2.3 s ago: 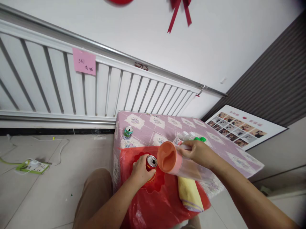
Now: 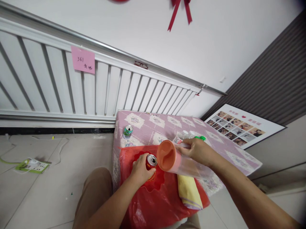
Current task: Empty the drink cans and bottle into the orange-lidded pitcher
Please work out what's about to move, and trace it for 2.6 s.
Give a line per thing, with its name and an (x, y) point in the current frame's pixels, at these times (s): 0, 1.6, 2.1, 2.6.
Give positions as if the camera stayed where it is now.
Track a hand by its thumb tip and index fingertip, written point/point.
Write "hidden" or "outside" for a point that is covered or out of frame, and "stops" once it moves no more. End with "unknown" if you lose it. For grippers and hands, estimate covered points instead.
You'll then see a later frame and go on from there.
clear pitcher with orange lid: (184, 163) (182, 164) (186, 156) (170, 135)
right hand: (176, 147)/(182, 151) (179, 148)/(187, 154) (194, 138)/(197, 146) (187, 132)/(184, 139)

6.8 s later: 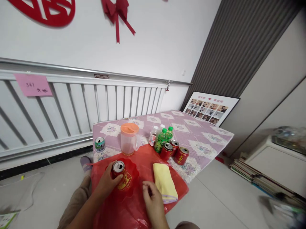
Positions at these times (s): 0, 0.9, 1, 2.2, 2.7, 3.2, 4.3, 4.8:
folded yellow towel: (164, 182) (163, 182) (163, 182) (136, 178) (129, 179) (127, 185) (129, 184) (128, 182)
right hand: (144, 185)/(142, 183) (165, 178)/(168, 171) (165, 178)/(168, 172) (141, 171)/(146, 158) (131, 175)/(139, 158) (130, 179)/(132, 165) (132, 179)/(132, 165) (131, 177)/(132, 162)

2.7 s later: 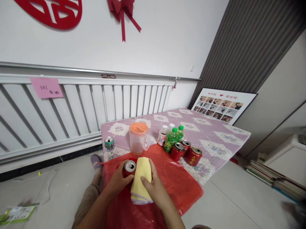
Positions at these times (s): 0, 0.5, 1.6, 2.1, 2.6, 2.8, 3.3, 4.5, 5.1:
folded yellow towel: (142, 181) (140, 186) (142, 186) (141, 184) (142, 180) (141, 186) stops
right hand: (143, 177)/(150, 159) (142, 181)/(143, 166) (144, 181)/(144, 166) (143, 179)/(143, 163) (143, 175)/(144, 160) (143, 181)/(143, 165) stops

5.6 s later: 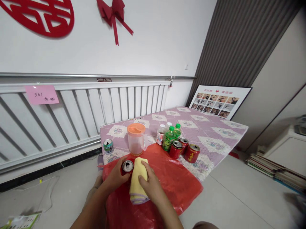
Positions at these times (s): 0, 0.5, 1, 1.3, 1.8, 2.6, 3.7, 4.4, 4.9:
open red drink can: (127, 169) (128, 168) (128, 169) (128, 169) (128, 168) (128, 172) (126, 169) (130, 172) (133, 173)
folded yellow towel: (139, 181) (140, 179) (140, 181) (140, 184) (142, 180) (142, 184) (141, 194) (147, 188) (155, 188)
left hand: (127, 174)/(129, 157) (130, 171)/(124, 156) (126, 173)/(128, 156) (125, 173)/(129, 156) (131, 173)/(123, 157) (131, 177)/(129, 162) (129, 173)/(126, 159) (130, 180)/(130, 162) (133, 180)/(135, 164)
right hand: (141, 176)/(142, 161) (142, 174)/(143, 160) (142, 177)/(142, 161) (142, 179)/(141, 164) (144, 176)/(146, 161) (145, 181)/(147, 166) (144, 193)/(141, 174) (150, 183)/(149, 171) (159, 183)/(158, 172)

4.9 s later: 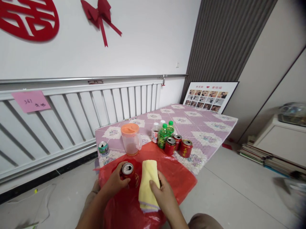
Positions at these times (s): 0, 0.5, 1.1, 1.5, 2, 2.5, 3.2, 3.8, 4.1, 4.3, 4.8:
folded yellow towel: (149, 185) (143, 184) (138, 185) (138, 180) (139, 180) (138, 183) (138, 179) (138, 178) (139, 186) (138, 177) (138, 181)
left hand: (127, 179)/(130, 163) (129, 176)/(124, 161) (126, 176)/(127, 163) (124, 176)/(127, 161) (127, 173)/(124, 159) (124, 173)/(124, 157) (124, 173)/(125, 157) (122, 175)/(126, 157) (121, 175)/(127, 158) (125, 173)/(123, 157) (121, 174)/(125, 159)
right hand: (152, 179)/(152, 169) (146, 178)/(149, 164) (140, 178)/(140, 163) (139, 174)/(139, 160) (140, 173)/(140, 159) (138, 176)/(138, 162) (138, 173)/(137, 159) (138, 171)/(137, 158) (139, 179)/(136, 165) (139, 171)/(137, 157) (139, 173)/(134, 161)

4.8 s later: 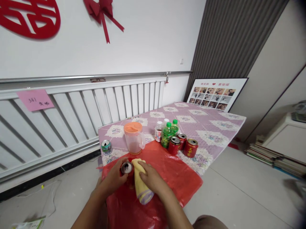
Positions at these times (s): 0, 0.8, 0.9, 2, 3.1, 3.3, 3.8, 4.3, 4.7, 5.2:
folded yellow towel: (142, 181) (137, 193) stops
right hand: (142, 174)/(138, 161) (139, 185)/(140, 170) (140, 185)/(141, 170) (140, 186)/(141, 171) stops

